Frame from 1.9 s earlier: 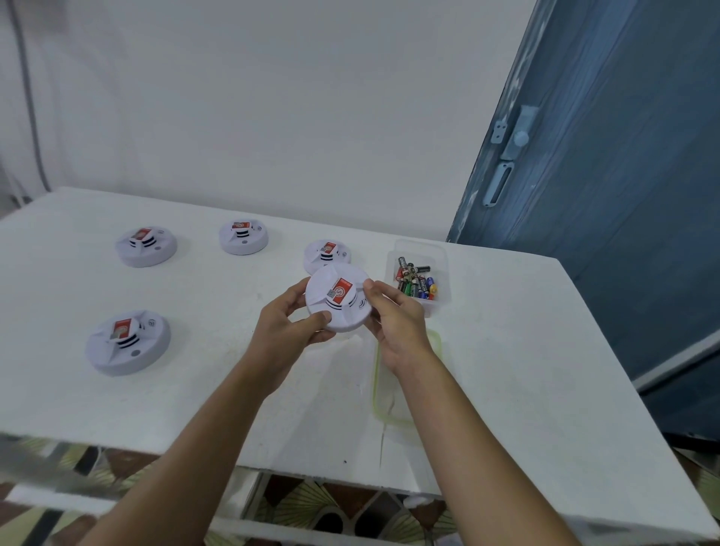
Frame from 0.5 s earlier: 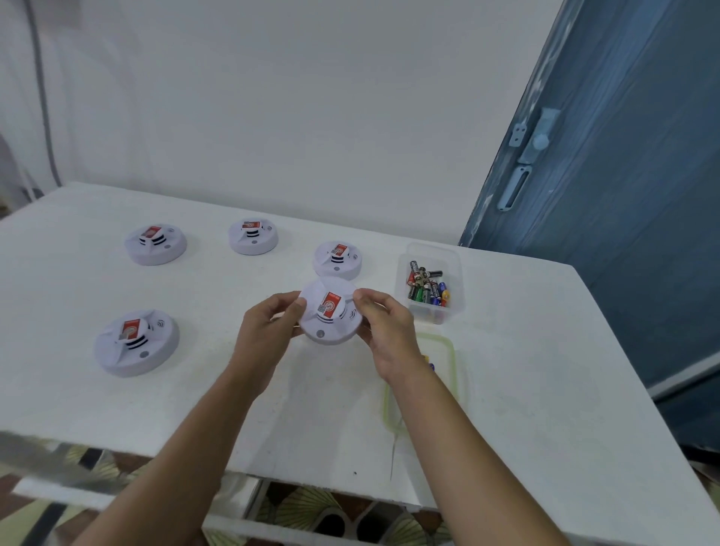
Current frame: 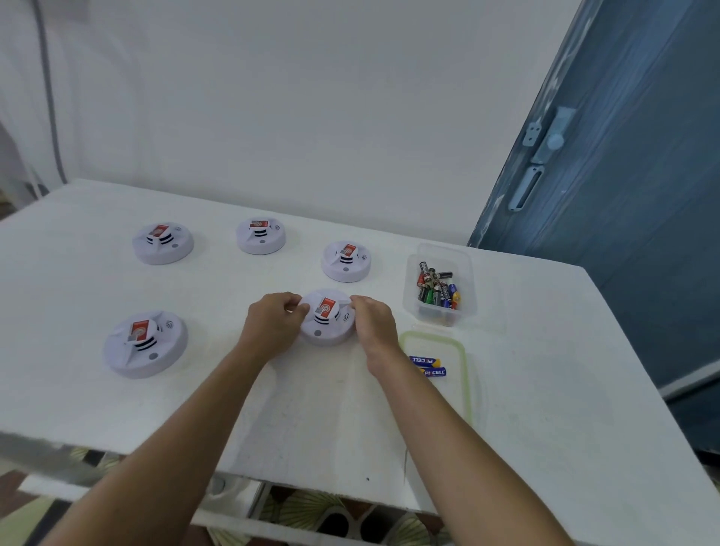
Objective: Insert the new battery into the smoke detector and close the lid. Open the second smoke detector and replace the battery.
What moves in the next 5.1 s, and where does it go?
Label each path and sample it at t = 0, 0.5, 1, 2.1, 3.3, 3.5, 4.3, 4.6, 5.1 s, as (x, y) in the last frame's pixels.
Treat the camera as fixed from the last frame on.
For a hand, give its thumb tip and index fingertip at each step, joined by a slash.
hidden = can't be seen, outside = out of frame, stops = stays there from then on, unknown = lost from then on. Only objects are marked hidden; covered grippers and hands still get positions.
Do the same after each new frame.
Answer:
white round smoke detector: (347, 261) (347, 261) (346, 259) (393, 267) (445, 323) (442, 325) (443, 331) (441, 334) (460, 334)
white plastic mounting plate: hidden hidden hidden (397, 252) (463, 333) (462, 336) (366, 382) (382, 397) (382, 397)
left hand: (302, 303)/(301, 303) (303, 291)/(300, 290) (324, 251)/(314, 259) (365, 281)/(381, 257) (447, 329)/(421, 295) (443, 331)/(420, 300) (364, 391)/(340, 361) (395, 344)/(386, 321) (449, 348)/(434, 317)
right hand: (355, 305)/(353, 314) (348, 296)/(345, 286) (346, 267)/(363, 267) (435, 255)/(394, 251) (462, 304)/(444, 287) (456, 304)/(440, 289) (465, 312)/(450, 294) (466, 316)/(444, 294) (484, 319)/(459, 295)

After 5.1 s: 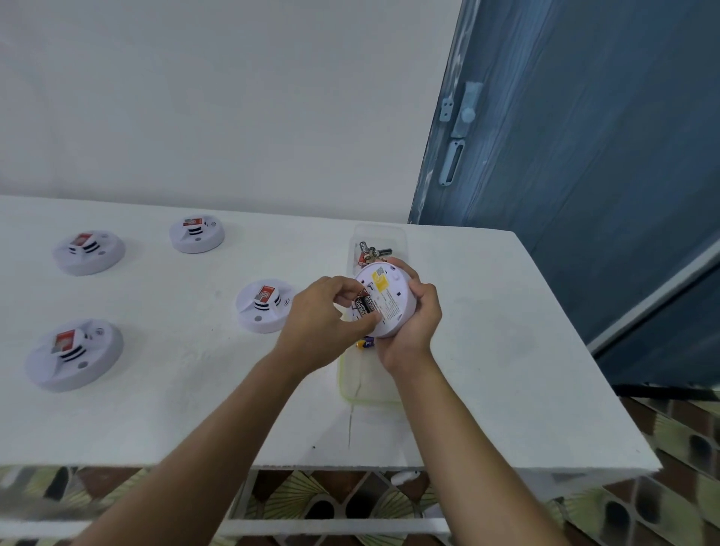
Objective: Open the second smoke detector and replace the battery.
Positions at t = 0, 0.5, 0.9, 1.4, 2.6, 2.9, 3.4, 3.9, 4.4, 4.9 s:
white round smoke detector: (385, 299) (393, 303) (392, 303) (392, 305) (397, 301) (418, 304) (431, 308) (416, 308) (410, 312) (412, 313)
black AA battery: (360, 308) (370, 312) (370, 313) (369, 314) (376, 307) (373, 306) (370, 338) hidden hidden hidden
black AA battery: (368, 305) (378, 308) (377, 308) (377, 309) (386, 315) (400, 314) (413, 318) (398, 317) (393, 322) (396, 325)
left hand: (376, 313)/(361, 287) (386, 321)/(373, 294) (384, 323)/(372, 299) (385, 323)/(370, 301) (389, 300)/(370, 297) (374, 304)/(374, 289) (382, 338)/(381, 323) (405, 329)/(393, 287) (411, 336)/(394, 312) (398, 337)/(386, 334)
right hand: (405, 282)/(383, 264) (413, 285)/(392, 267) (411, 284)/(389, 268) (409, 285)/(390, 269) (419, 282)/(401, 267) (438, 288)/(422, 271) (459, 295)/(438, 277) (437, 292)/(417, 275) (430, 293)/(410, 281) (431, 291)/(412, 281)

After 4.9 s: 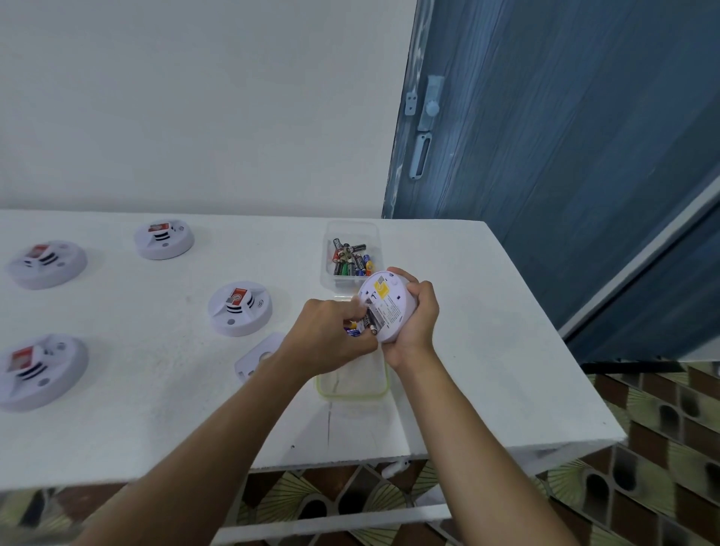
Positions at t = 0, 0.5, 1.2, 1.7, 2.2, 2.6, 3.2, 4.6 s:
white round smoke detector: (385, 306) (391, 301) (409, 287) (419, 267) (420, 263) (418, 261) (412, 263) (412, 269)
black AA battery: (370, 319) (368, 309) (346, 315) stops
blue and yellow AA battery: hidden hidden hidden hidden hidden (378, 233) (396, 253) (399, 275)
left hand: (371, 330)/(360, 329) (361, 324)/(373, 306) (338, 308)/(343, 303) (354, 256)/(358, 253) (367, 251)/(363, 258) (373, 215)/(374, 235) (383, 242)/(382, 241) (399, 254)/(394, 253)
right hand: (403, 284)/(383, 275) (408, 286)/(394, 270) (430, 271)/(414, 257) (442, 249)/(426, 238) (440, 246)/(427, 235) (441, 244)/(425, 232) (438, 246)/(417, 231) (438, 253)/(414, 235)

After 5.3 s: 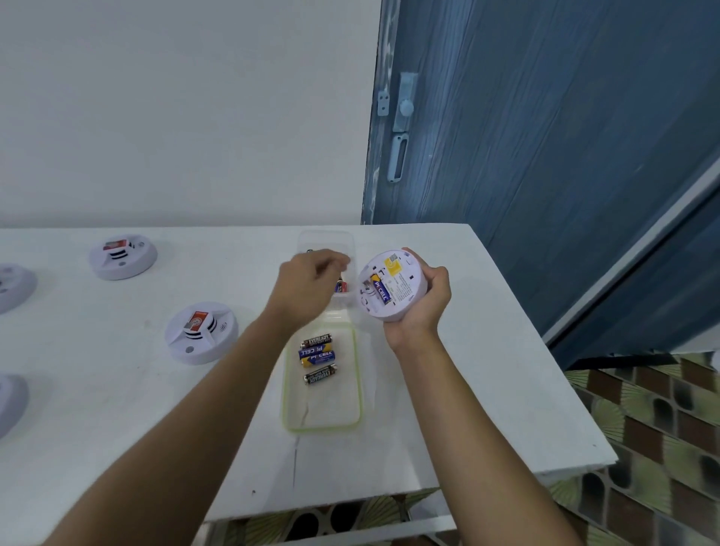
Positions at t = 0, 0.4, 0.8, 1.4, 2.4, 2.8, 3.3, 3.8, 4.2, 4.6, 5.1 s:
white round smoke detector: (393, 286) (403, 282) (399, 278) (394, 277) (376, 283) (357, 285) (335, 286) (320, 296) (316, 302) (306, 311) (297, 314)
white plastic mounting plate: (248, 389) (248, 389) (248, 389) (248, 389) (248, 389) (248, 389) (248, 389) (248, 389) (239, 390) (237, 380) (248, 310)
blue and yellow AA battery: (380, 289) (393, 285) (387, 280) (383, 280) (364, 288) (346, 290) (321, 292) (306, 303) (303, 309) (294, 318) (284, 325)
blue and yellow AA battery: hidden hidden hidden (338, 285) (343, 292) (333, 305) (310, 299) (296, 310) (297, 315) (286, 325) (277, 334)
left hand: (331, 263)/(350, 262) (339, 285)/(340, 278) (325, 287)/(324, 290) (339, 288)/(336, 282) (351, 296)/(359, 282) (342, 322)/(337, 306) (317, 316)/(296, 312) (304, 321)/(280, 329) (251, 409)/(244, 369) (242, 402)/(238, 360) (251, 334)/(245, 285)
right hand: (417, 267)/(397, 253) (427, 265)/(409, 252) (422, 258)/(401, 248) (418, 258)/(397, 247) (401, 266)/(381, 248) (383, 268)/(362, 251) (360, 268)/(335, 253) (346, 275)/(319, 261) (341, 281)/(315, 267) (331, 287)/(305, 275) (313, 287)/(288, 277)

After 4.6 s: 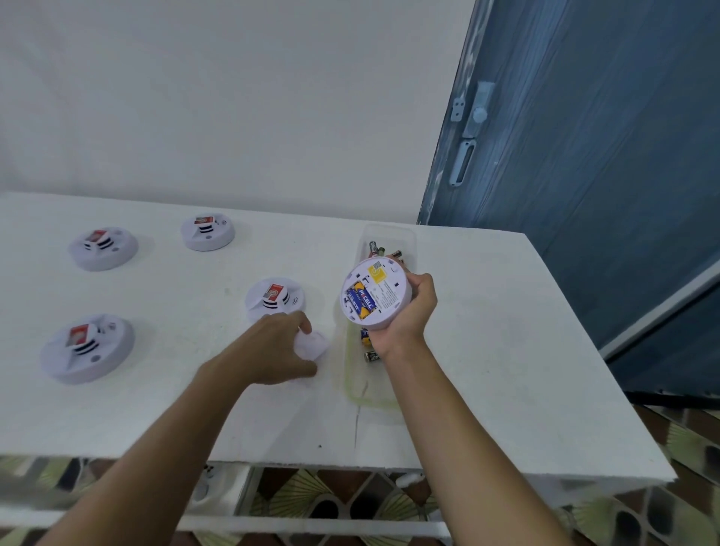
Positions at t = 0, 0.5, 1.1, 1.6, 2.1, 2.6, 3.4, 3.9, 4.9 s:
white round smoke detector: (376, 293) (371, 293) (364, 288) (361, 287) (361, 292) (357, 296) (357, 296) (363, 300) (381, 289)
white plastic mounting plate: (305, 349) (332, 282) (348, 283) (353, 285) (354, 288) (348, 292) (348, 294) (353, 297) (336, 309)
blue and yellow AA battery: (357, 303) (351, 309) hidden hidden hidden hidden hidden hidden (361, 287)
left hand: (312, 367)/(309, 331) (338, 303)/(334, 259) (355, 300)/(349, 258) (359, 305)/(353, 266) (359, 312)/(347, 276) (362, 298)/(340, 268) (358, 298)/(338, 269) (364, 301)/(342, 271) (327, 296)/(346, 304)
right hand: (402, 273)/(379, 260) (388, 270)/(366, 259) (378, 262)/(358, 250) (383, 261)/(360, 251) (379, 264)/(355, 256) (370, 269)/(348, 259) (368, 268)/(350, 263) (371, 270)/(353, 265) (408, 269)/(390, 260)

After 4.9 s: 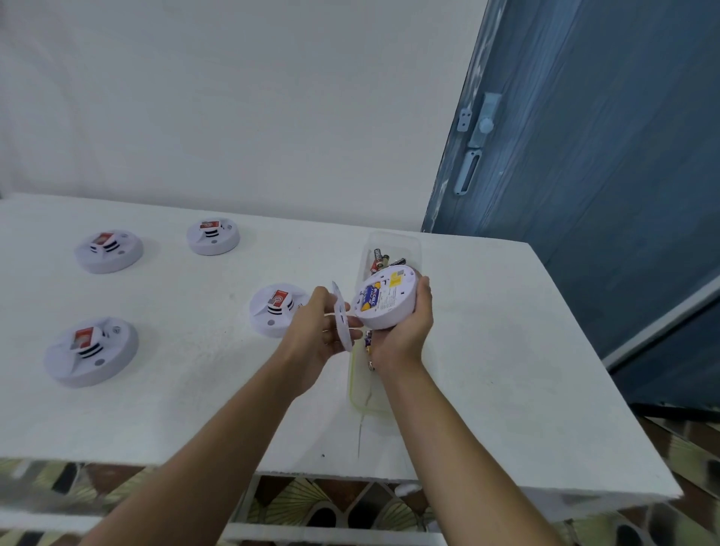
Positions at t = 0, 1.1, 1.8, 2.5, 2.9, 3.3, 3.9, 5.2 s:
white round smoke detector: (386, 297) (393, 290) (390, 286) (396, 287) (391, 286) stops
white plastic mounting plate: (341, 316) (329, 264) (311, 260) (359, 269) (380, 277) (378, 279) stops
blue and yellow AA battery: (372, 294) (400, 277) (391, 274) (397, 276) hidden hidden hidden hidden
blue and yellow AA battery: (367, 295) (405, 269) (393, 267) (401, 266) hidden hidden hidden hidden
left hand: (333, 304)/(352, 312) (325, 248)/(336, 255) (298, 242)/(309, 254) (369, 270)/(352, 252) (401, 279)/(372, 257) (401, 279)/(368, 264) (398, 284)/(364, 268) (397, 283)/(361, 270)
right hand: (414, 278)/(395, 269) (403, 282)/(396, 264) (413, 278)/(397, 255) (422, 263)/(394, 250) (410, 257)/(385, 245) (408, 258)/(384, 247) stops

